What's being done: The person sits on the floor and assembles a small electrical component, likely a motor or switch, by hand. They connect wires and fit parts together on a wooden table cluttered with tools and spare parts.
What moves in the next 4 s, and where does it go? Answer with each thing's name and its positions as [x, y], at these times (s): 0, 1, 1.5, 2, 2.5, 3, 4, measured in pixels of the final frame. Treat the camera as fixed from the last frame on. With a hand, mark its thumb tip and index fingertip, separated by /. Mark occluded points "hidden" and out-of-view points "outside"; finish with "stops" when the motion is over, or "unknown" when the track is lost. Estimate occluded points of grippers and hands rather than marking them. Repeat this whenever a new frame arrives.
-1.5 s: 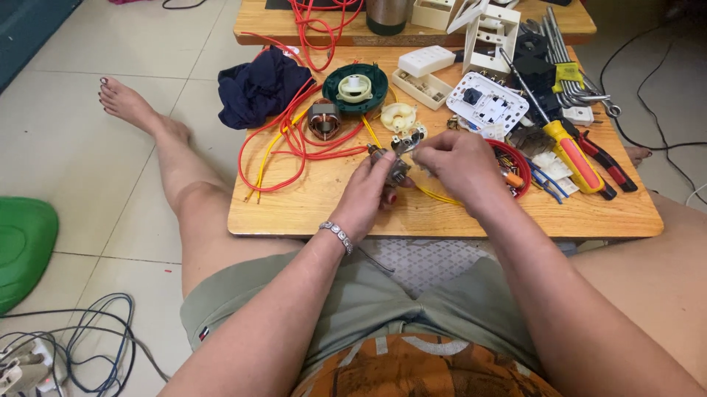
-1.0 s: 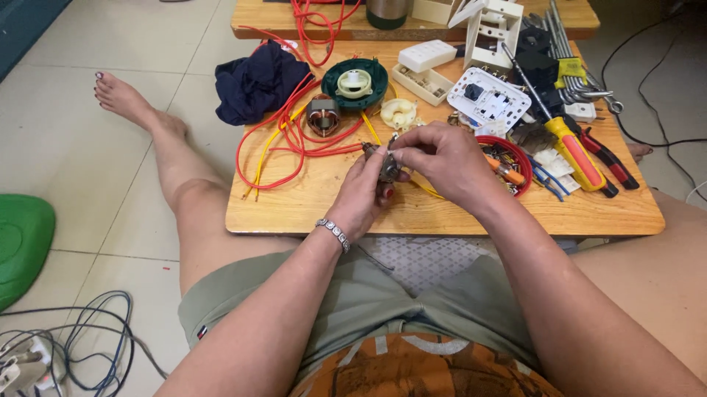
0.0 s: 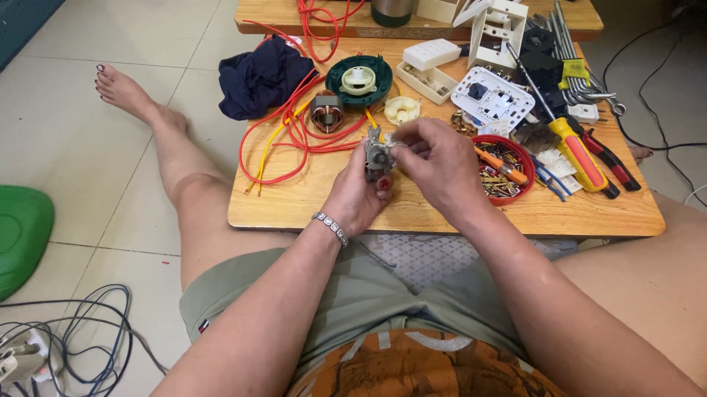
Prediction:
small dirty white wiping rag: [388, 144] [380, 142] [360, 158] [365, 147] [388, 159] [363, 164] [370, 139]
right hand: [395, 153]/[395, 139] [385, 147]/[386, 138] [367, 165]/[364, 158] [370, 150]/[371, 143] [394, 162]/[396, 155] [368, 165]/[366, 160] [377, 139]/[379, 140]

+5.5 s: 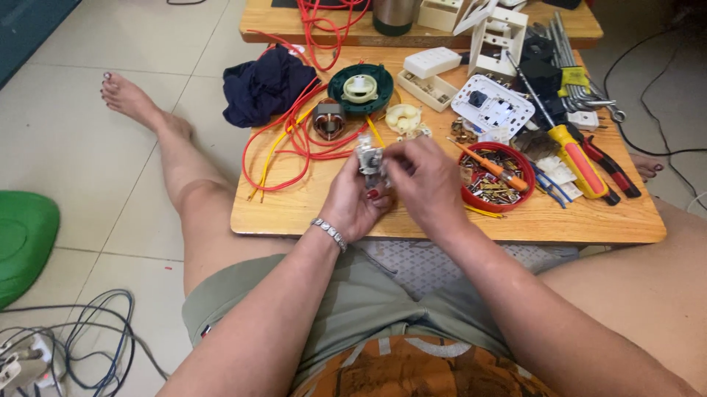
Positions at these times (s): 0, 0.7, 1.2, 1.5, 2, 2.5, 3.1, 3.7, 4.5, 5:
small dirty white wiping rag: [383, 165] [382, 165] [389, 158] [380, 157] [376, 157] [387, 171] [380, 169] [371, 162] [381, 146] [396, 150]
left hand: [357, 144]/[384, 158] [352, 145]/[382, 160] [355, 143]/[384, 160] [355, 145]/[381, 163] [354, 144]/[378, 162] [351, 142]/[384, 158] [359, 143]/[363, 154] [371, 146]/[378, 160] [369, 143]/[379, 160] [365, 143]/[383, 158]
right hand: [390, 165]/[387, 157] [389, 169]/[383, 160] [396, 157]/[401, 143] [385, 158]/[379, 148] [385, 163]/[376, 153] [379, 173]/[385, 165] [381, 166]/[386, 172] [377, 161]/[381, 153] [386, 144]/[389, 138] [398, 155]/[398, 148]

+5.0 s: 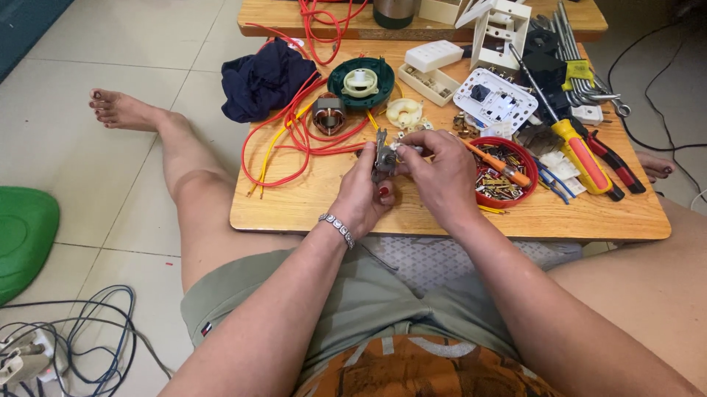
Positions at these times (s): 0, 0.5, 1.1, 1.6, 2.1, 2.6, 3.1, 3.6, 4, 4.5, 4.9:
motor rotor with grey metal bracket: [383, 157] [385, 159] [388, 160] [386, 160] [385, 161] [383, 160] [383, 160] [386, 170] [391, 171] [388, 160] [381, 156]
small dirty white wiping rag: [399, 148] [401, 144] [403, 144] [401, 152] [397, 159] [392, 151] [402, 145] [381, 152] [383, 149] [405, 161] [398, 162]
left hand: [368, 140]/[385, 156] [368, 138]/[391, 157] [373, 139]/[396, 161] [374, 138]/[395, 159] [368, 137]/[393, 157] [366, 136]/[394, 159] [367, 138]/[391, 161] [373, 142]/[392, 166] [382, 150]/[399, 167] [370, 137]/[396, 156] [367, 146]/[377, 160]
right hand: [401, 153]/[401, 146] [403, 147]/[407, 139] [414, 148]/[407, 140] [415, 156]/[407, 153] [402, 157]/[399, 147] [400, 158]/[399, 152] [406, 146]/[410, 139] [392, 152]/[387, 145] [390, 149]/[386, 143] [409, 168]/[410, 161] [382, 185]/[386, 179]

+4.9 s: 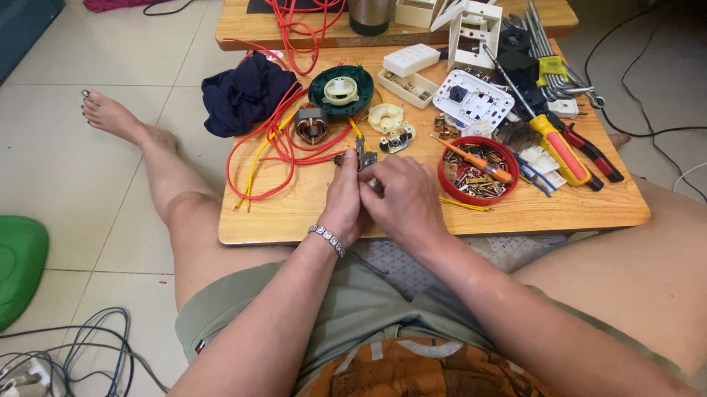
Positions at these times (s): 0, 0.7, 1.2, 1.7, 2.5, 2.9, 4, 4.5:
small dirty white wiping rag: [374, 165] [361, 168] [362, 168] [364, 152] [359, 159] [363, 152] [351, 170] [362, 175]
right hand: [360, 188]/[363, 182] [367, 169]/[367, 163] [361, 178]/[357, 164] [371, 151]/[371, 146] [364, 159]/[364, 152] [369, 153]/[369, 149] [355, 169]/[354, 163] [371, 175]/[368, 168]

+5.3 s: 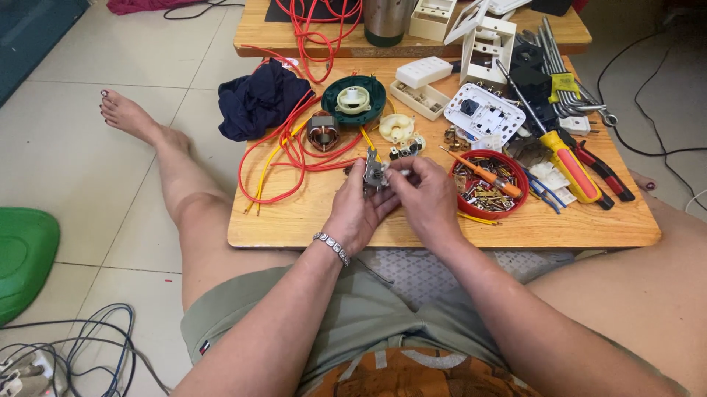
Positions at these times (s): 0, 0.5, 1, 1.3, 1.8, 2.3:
motor rotor with grey metal bracket: [372, 172] [378, 175] [372, 169] [369, 167] [372, 170] [362, 158]
small dirty white wiping rag: [388, 173] [390, 171] [418, 155] [403, 156] [387, 172] [433, 148]
left hand: [360, 154]/[376, 165] [368, 155]/[383, 167] [353, 156]/[380, 170] [349, 154]/[375, 175] [355, 153]/[376, 176] [379, 168]/[361, 144]
right hand: [390, 177]/[390, 171] [396, 168]/[394, 170] [426, 150]/[418, 150] [409, 151]/[412, 142] [393, 174]/[389, 165] [435, 149]/[438, 144]

